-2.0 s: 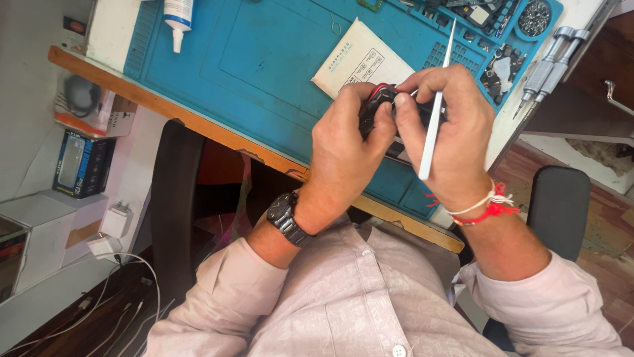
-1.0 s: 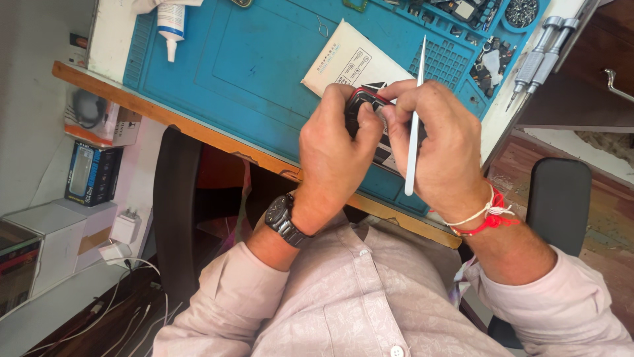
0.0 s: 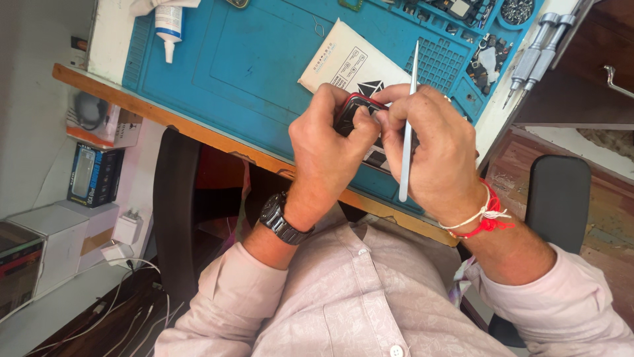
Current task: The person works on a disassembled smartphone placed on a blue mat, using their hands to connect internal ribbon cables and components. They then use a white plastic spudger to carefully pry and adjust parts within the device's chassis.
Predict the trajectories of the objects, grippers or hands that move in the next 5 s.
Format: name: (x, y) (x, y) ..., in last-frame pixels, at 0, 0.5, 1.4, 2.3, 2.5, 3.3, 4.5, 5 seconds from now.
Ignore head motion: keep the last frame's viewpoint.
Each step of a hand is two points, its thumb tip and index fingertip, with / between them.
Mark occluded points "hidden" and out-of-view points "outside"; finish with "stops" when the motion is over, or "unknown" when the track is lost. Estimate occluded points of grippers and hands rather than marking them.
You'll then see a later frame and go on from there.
silver-white tweezers: (409, 122) (402, 132) (418, 113) (408, 126) (409, 126) (415, 122) (405, 130) (426, 114)
left hand: (365, 106)/(350, 107) (362, 106)/(347, 110) (368, 106)/(360, 93) (362, 110)/(351, 106) (365, 108)/(352, 106) (366, 111)/(359, 98) (362, 111)/(352, 111) (367, 101)/(369, 99)
right hand: (378, 116)/(398, 118) (380, 126)/(389, 127) (387, 106)/(408, 107) (379, 118)/(395, 122) (379, 116)/(397, 121) (382, 114)/(404, 115) (381, 127)/(391, 126) (394, 107)/(414, 108)

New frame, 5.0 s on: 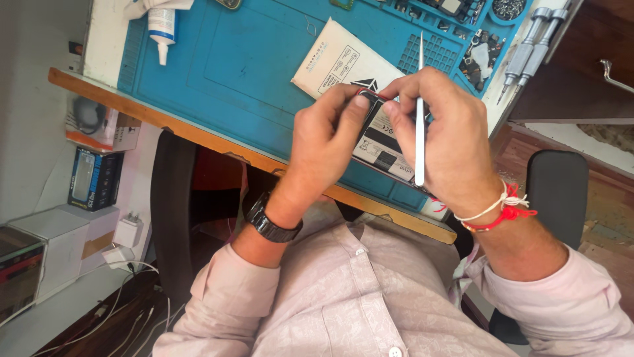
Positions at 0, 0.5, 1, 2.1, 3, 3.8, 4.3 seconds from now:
silver-white tweezers: (420, 110) (438, 103) (437, 102) (419, 112) stops
left hand: (361, 98)/(364, 96) (353, 112)/(375, 93) (371, 118)/(377, 93) (366, 110)/(365, 103) (368, 125)/(378, 99) stops
right hand: (388, 104)/(407, 103) (401, 101)/(422, 97) (400, 100)/(422, 98) (388, 109)/(408, 107) (383, 109)/(411, 103) stops

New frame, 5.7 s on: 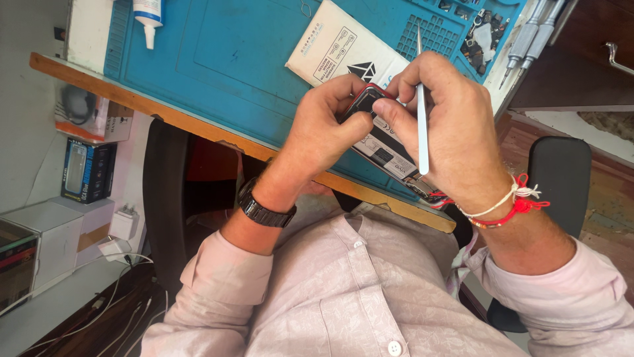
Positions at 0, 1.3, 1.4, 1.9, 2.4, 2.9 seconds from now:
opened red-edged smartphone: (393, 145) (388, 148) (387, 148) (384, 150) stops
silver-white tweezers: (421, 100) (417, 108) (418, 108) (412, 111) stops
left hand: (367, 117)/(375, 102) (364, 110)/(357, 111) stops
right hand: (377, 105)/(406, 98) (386, 110)/(400, 102) (387, 110)/(401, 102) (385, 112)/(396, 105) stops

